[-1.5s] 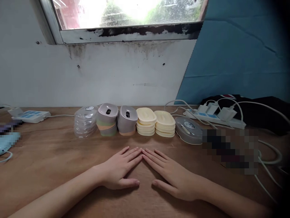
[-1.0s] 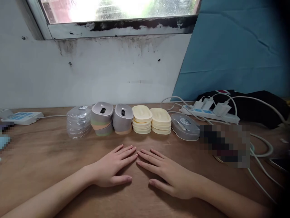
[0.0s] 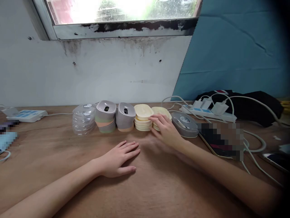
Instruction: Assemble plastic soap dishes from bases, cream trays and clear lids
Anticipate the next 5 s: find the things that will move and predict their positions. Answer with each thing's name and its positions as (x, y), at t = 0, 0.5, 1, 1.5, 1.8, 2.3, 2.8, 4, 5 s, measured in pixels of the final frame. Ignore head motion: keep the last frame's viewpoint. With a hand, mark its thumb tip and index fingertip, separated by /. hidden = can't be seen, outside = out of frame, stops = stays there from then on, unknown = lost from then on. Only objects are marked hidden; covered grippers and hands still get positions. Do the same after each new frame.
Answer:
cream oval tray: (143, 111) (150, 118) (146, 158) (142, 154) (143, 154) (142, 154) (142, 154) (139, 152) (146, 155)
gray slotted soap dish base: (126, 112) (126, 112) (126, 112) (126, 112) (126, 112) (126, 112) (126, 112) (127, 110) (137, 136)
right hand: (151, 128)/(148, 122) (157, 132)/(154, 133) (162, 169)/(152, 149) (158, 167)/(151, 139) (158, 168)/(151, 140) unknown

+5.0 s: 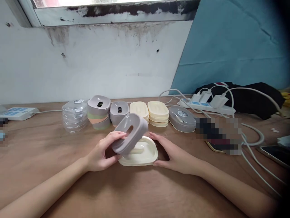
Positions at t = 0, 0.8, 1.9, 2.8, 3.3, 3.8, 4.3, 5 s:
cream oval tray: (140, 153) (141, 164) hidden hidden hidden hidden hidden hidden
gray slotted soap dish base: (130, 133) (137, 149) (137, 150) (138, 152) (138, 152) (138, 153) stops
clear lid with sticker: (75, 106) (75, 106) (75, 106) (71, 102) (69, 99) (130, 137) (137, 147) (138, 148)
left hand: (119, 155)/(126, 136) (123, 167)/(134, 142) (122, 164)/(131, 139) unknown
right hand: (154, 165)/(147, 134) (154, 164)/(148, 133) (155, 163)/(147, 142) (155, 165)/(147, 141) (155, 166)/(147, 141) (155, 164)/(149, 131) (155, 164)/(149, 132) (156, 165)/(150, 137)

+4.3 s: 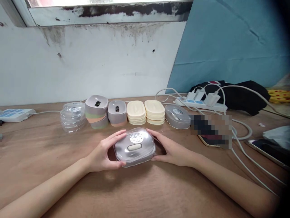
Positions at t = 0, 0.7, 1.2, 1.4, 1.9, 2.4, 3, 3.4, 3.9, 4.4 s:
gray slotted soap dish base: (135, 150) (135, 150) (136, 151) (135, 152) (137, 155) (161, 130) (181, 110) stops
clear lid with sticker: (135, 144) (135, 144) (136, 146) (136, 147) (137, 150) (161, 126) (181, 106) stops
left hand: (125, 164)/(129, 134) (123, 164)/(129, 133) (126, 169)/(130, 136) (126, 169)/(130, 136) (126, 175)/(130, 136) (124, 172)/(130, 138) (125, 173)/(133, 144) (126, 174)/(134, 144) (126, 172)/(138, 154) (126, 172)/(137, 154)
right hand: (152, 160)/(146, 129) (152, 160)/(147, 134) (149, 162)/(143, 134) (150, 162)/(143, 134) (153, 169)/(142, 138) unknown

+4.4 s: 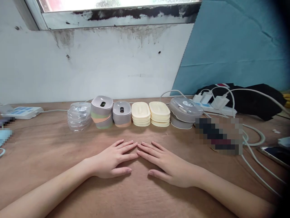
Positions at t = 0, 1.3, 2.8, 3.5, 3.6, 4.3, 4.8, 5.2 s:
cream oval tray: (140, 110) (140, 110) (140, 110) (140, 110) (140, 110) (139, 111) (138, 150) (137, 150)
left hand: (131, 173)/(142, 156) (132, 168)/(137, 145) (131, 173)/(141, 152) (132, 167)/(141, 150) (132, 165)/(141, 149) (126, 150)/(129, 132) (128, 164)/(133, 135) (128, 164)/(133, 138)

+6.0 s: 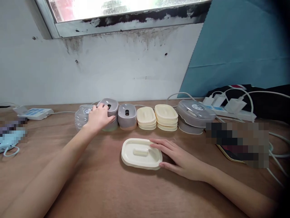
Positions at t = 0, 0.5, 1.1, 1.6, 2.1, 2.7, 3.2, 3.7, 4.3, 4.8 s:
cream oval tray: (141, 154) (141, 154) (143, 155) (150, 161) (152, 167) hidden hidden hidden hidden hidden
gray slotted soap dish base: (109, 107) (117, 101) (135, 131) (140, 142) (145, 151) (146, 154) stops
clear lid with sticker: (84, 112) (84, 112) (84, 112) (84, 112) (84, 112) (84, 112) (84, 112) (87, 112) (132, 127) (139, 143)
left hand: (115, 116)/(108, 111) (121, 116)/(116, 108) (131, 150)/(130, 138) (131, 164)/(134, 150) (132, 169)/(138, 156) (135, 174)/(143, 138) (136, 156)/(134, 128) (98, 98)/(97, 97) (134, 140)/(128, 116) (138, 158)/(136, 135)
right hand: (159, 165)/(149, 147) (159, 169)/(149, 145) (158, 173)/(149, 143) (160, 171)/(153, 138) (161, 171)/(154, 134) (162, 174)/(151, 142) (161, 170)/(151, 143) (161, 171)/(151, 142) (161, 169)/(153, 137) (162, 169)/(157, 132)

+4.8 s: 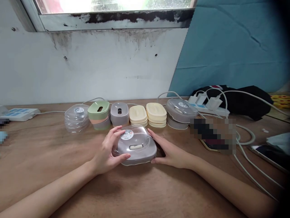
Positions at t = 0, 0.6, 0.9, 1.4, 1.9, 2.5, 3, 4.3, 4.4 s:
gray slotted soap dish base: (137, 150) (138, 150) (138, 149) (138, 149) (137, 149) (138, 152) (193, 154) (194, 145) (194, 145)
clear lid with sticker: (132, 140) (138, 144) (138, 144) (138, 144) (137, 144) (139, 147) (195, 147) (195, 139) (195, 139)
left hand: (130, 154)/(128, 132) (133, 162)/(136, 137) (133, 160)/(137, 136) (134, 159)/(136, 136) (135, 160)/(137, 136) (130, 166)/(129, 129) (130, 163)/(135, 144) (127, 163)/(131, 139) (127, 162)/(132, 140)
right hand: (152, 162)/(148, 128) (152, 161)/(149, 127) (151, 160)/(151, 124) (151, 161)/(150, 125) (151, 161)/(147, 128) (151, 166)/(142, 144) (191, 161)/(197, 143) (136, 156)/(130, 142) (138, 152)/(134, 138)

